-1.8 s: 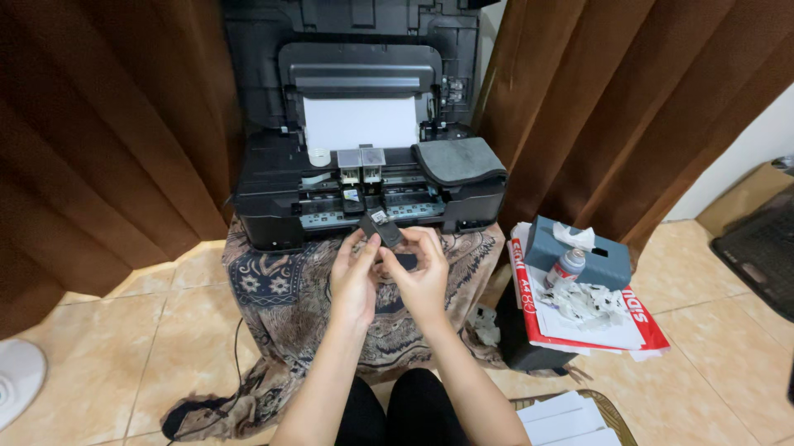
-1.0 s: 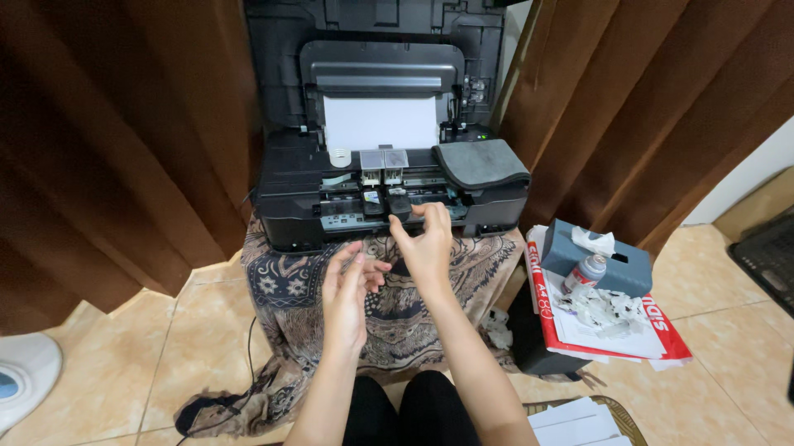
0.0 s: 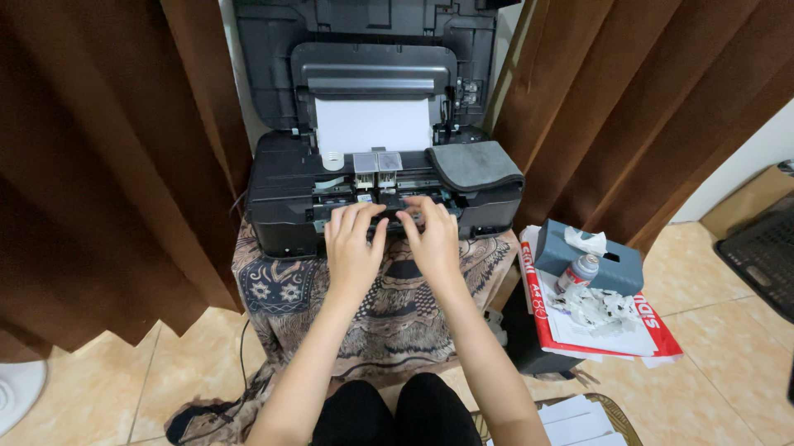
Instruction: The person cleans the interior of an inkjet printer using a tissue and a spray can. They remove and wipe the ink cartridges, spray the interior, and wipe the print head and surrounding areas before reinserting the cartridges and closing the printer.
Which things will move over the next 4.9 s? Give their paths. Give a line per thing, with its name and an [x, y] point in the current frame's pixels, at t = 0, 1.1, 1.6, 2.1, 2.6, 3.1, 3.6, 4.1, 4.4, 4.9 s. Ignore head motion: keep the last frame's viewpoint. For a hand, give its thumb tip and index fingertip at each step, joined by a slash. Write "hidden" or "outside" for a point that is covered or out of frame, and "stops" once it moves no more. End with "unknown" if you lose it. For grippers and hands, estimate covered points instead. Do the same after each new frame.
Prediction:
grey cartridge latch cover: [390, 161] [390, 161] [390, 161] [390, 161] [389, 187] [393, 208] [390, 203] stops
left hand: [385, 222]/[380, 209] [380, 211]/[382, 201] [387, 217]/[380, 205] [388, 216]/[381, 206] [386, 217]/[379, 205] [386, 222]/[384, 195] [391, 236]/[389, 202] stops
right hand: [399, 214]/[408, 205] [408, 210]/[394, 203] [403, 215]/[395, 200] [405, 205]/[401, 190] [398, 172]/[394, 172] [406, 212]/[399, 203] [403, 237]/[399, 205] [402, 233]/[398, 207] [402, 233]/[398, 209] [400, 236]/[401, 202]

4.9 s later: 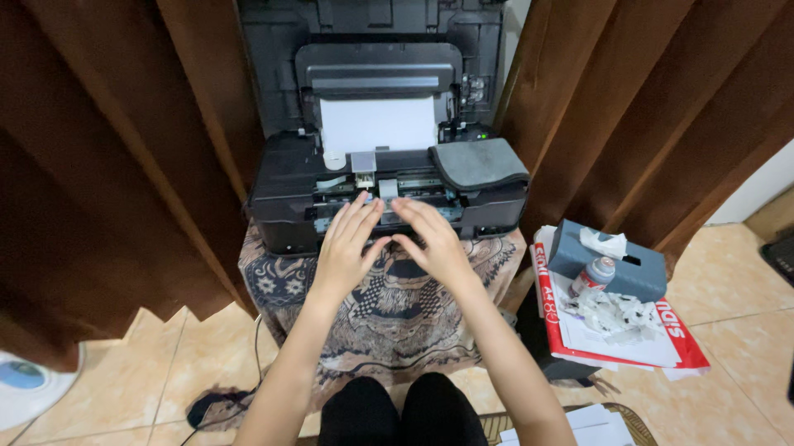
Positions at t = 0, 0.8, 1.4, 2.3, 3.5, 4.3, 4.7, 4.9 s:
black ink cartridge with yellow nozzle strip: hidden [362, 205] [386, 207] [481, 294] [502, 297] [505, 300] [494, 300] [501, 303]
left hand: [387, 239]/[381, 203] [321, 230]/[317, 217] [310, 244]/[306, 230] [469, 299]/[484, 281] [491, 297]/[509, 294] [495, 300]/[509, 295] [483, 300]/[497, 296] [490, 304]/[504, 298]
right hand: [396, 236]/[397, 202] [366, 221]/[368, 213] [417, 217]/[417, 211] [491, 314]/[480, 298] [527, 334]/[520, 331] [628, 303]/[631, 303] [668, 291]/[661, 285] [653, 322]/[664, 326]

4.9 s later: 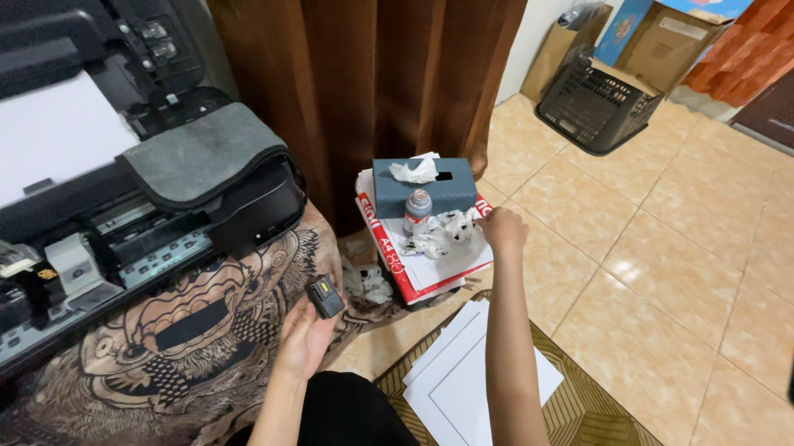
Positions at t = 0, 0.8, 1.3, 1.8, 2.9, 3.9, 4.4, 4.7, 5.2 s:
black ink cartridge with yellow nozzle strip: [324, 296] [318, 297] [315, 300] [314, 303] [263, 354] [228, 372] [233, 384] [236, 384] [224, 380]
white tissue with green stain: hidden [453, 196] [467, 219] [465, 215] [275, 357] [300, 381] [312, 372] [219, 424] [216, 429]
crumpled black-stained tissues: [444, 232] [444, 232] [437, 229] [442, 229] [433, 276] stops
left hand: [310, 306]/[326, 287] [302, 307]/[320, 286] [300, 309]/[317, 292] [298, 313]/[314, 293] [241, 372]/[262, 337] [205, 397]/[227, 353] [207, 409]/[235, 358] [216, 409]/[234, 353] [207, 404]/[220, 356]
right hand: [478, 224]/[487, 223] [457, 208]/[466, 208] [454, 241]/[461, 235] [479, 219]/[483, 215] [290, 357]/[273, 345] [295, 371]/[289, 362] [308, 356]/[305, 338] [243, 427]/[234, 420] [241, 434]/[223, 427]

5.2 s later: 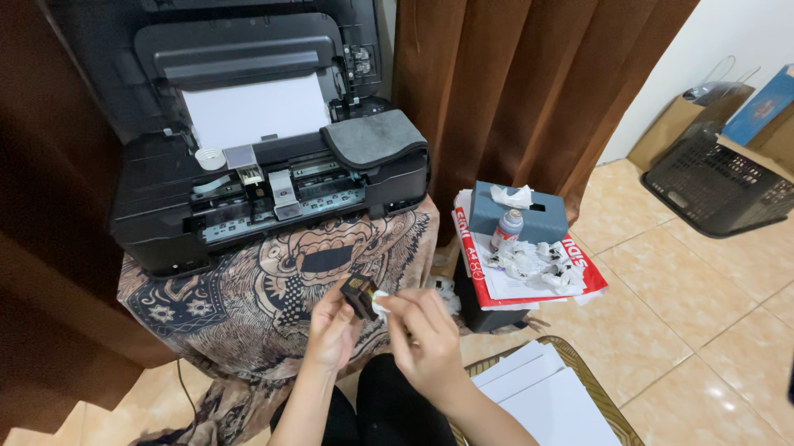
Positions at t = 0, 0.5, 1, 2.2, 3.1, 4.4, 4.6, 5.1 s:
black ink cartridge with yellow nozzle strip: [360, 296] [361, 323] [378, 274] [356, 277] [336, 277] [326, 276] [320, 272] [311, 279]
white tissue with green stain: [380, 302] [439, 326] [409, 285] [404, 254] [375, 253] [327, 258] [339, 272] [370, 260]
left hand: [349, 306]/[358, 280] [340, 328]/[377, 303] [366, 285]/[368, 261] [341, 284]/[348, 263] [325, 283]/[327, 259] [313, 283]/[320, 263] [307, 282]/[315, 259] [291, 291]/[316, 262]
right hand: [391, 314]/[387, 300] [439, 311]/[432, 306] [410, 278]/[410, 266] [407, 248]/[398, 240] [374, 249]/[375, 241] [335, 272]/[327, 259] [351, 274]/[350, 266] [375, 255]/[374, 247]

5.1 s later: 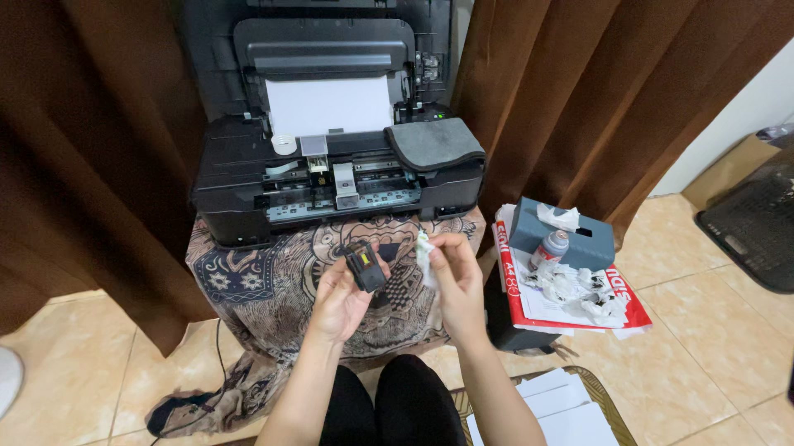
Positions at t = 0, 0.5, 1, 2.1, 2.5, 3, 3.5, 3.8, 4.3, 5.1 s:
black ink cartridge with yellow nozzle strip: [365, 266] [369, 261] [368, 256] [340, 253] [328, 258] [339, 285] [353, 285] [360, 282] [362, 284] [341, 267]
white tissue with green stain: [426, 256] [386, 261] [408, 265] [351, 241] [339, 252] [404, 268] [359, 280] [359, 258] [365, 268] [413, 268]
left hand: [346, 274]/[371, 251] [360, 270]/[365, 247] [355, 266]/[362, 246] [332, 265]/[338, 244] [317, 267]/[327, 245] [319, 293]/[355, 266] [342, 288]/[356, 272] [343, 288]/[355, 270] [351, 286]/[359, 265] [338, 288]/[329, 258]
right hand: [431, 252]/[431, 244] [397, 269]/[394, 259] [415, 263]/[411, 246] [360, 257]/[355, 242] [354, 267]/[351, 255] [414, 260]/[405, 249] [368, 293]/[364, 280] [377, 269]/[373, 258] [375, 280]/[369, 266] [423, 263]/[417, 247]

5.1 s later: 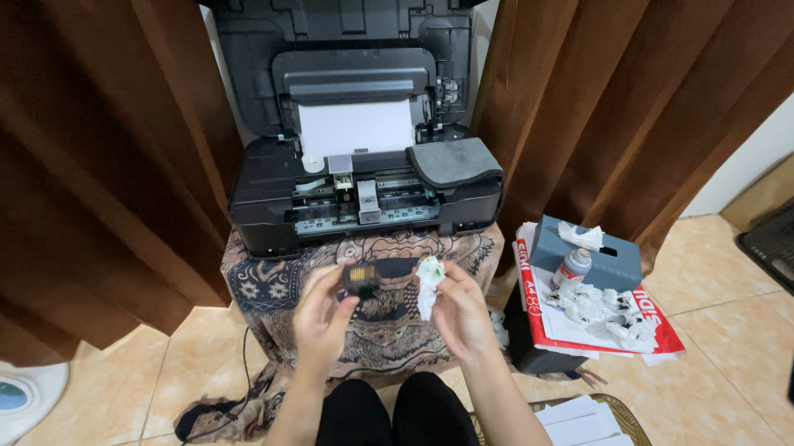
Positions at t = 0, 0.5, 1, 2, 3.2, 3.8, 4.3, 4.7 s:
black ink cartridge with yellow nozzle strip: [360, 280] [375, 286] [365, 259] [320, 187] [379, 156] [377, 168] [349, 126] [334, 148]
white tissue with green stain: [429, 282] [389, 276] [388, 265] [419, 153] [404, 155] [396, 169] [368, 115] [354, 141]
left hand: [357, 300]/[349, 270] [364, 298]/[372, 272] [356, 267]/[362, 246] [303, 196]/[321, 175] [358, 161]/[378, 150] [369, 177]/[377, 159] [339, 136]/[345, 115] [321, 157]/[330, 137]
right hand: [439, 277]/[434, 262] [402, 279]/[411, 263] [397, 262]/[408, 238] [425, 151]/[432, 135] [414, 156]/[425, 146] [404, 171]/[414, 158] [376, 113]/[385, 103] [362, 140]/[372, 127]

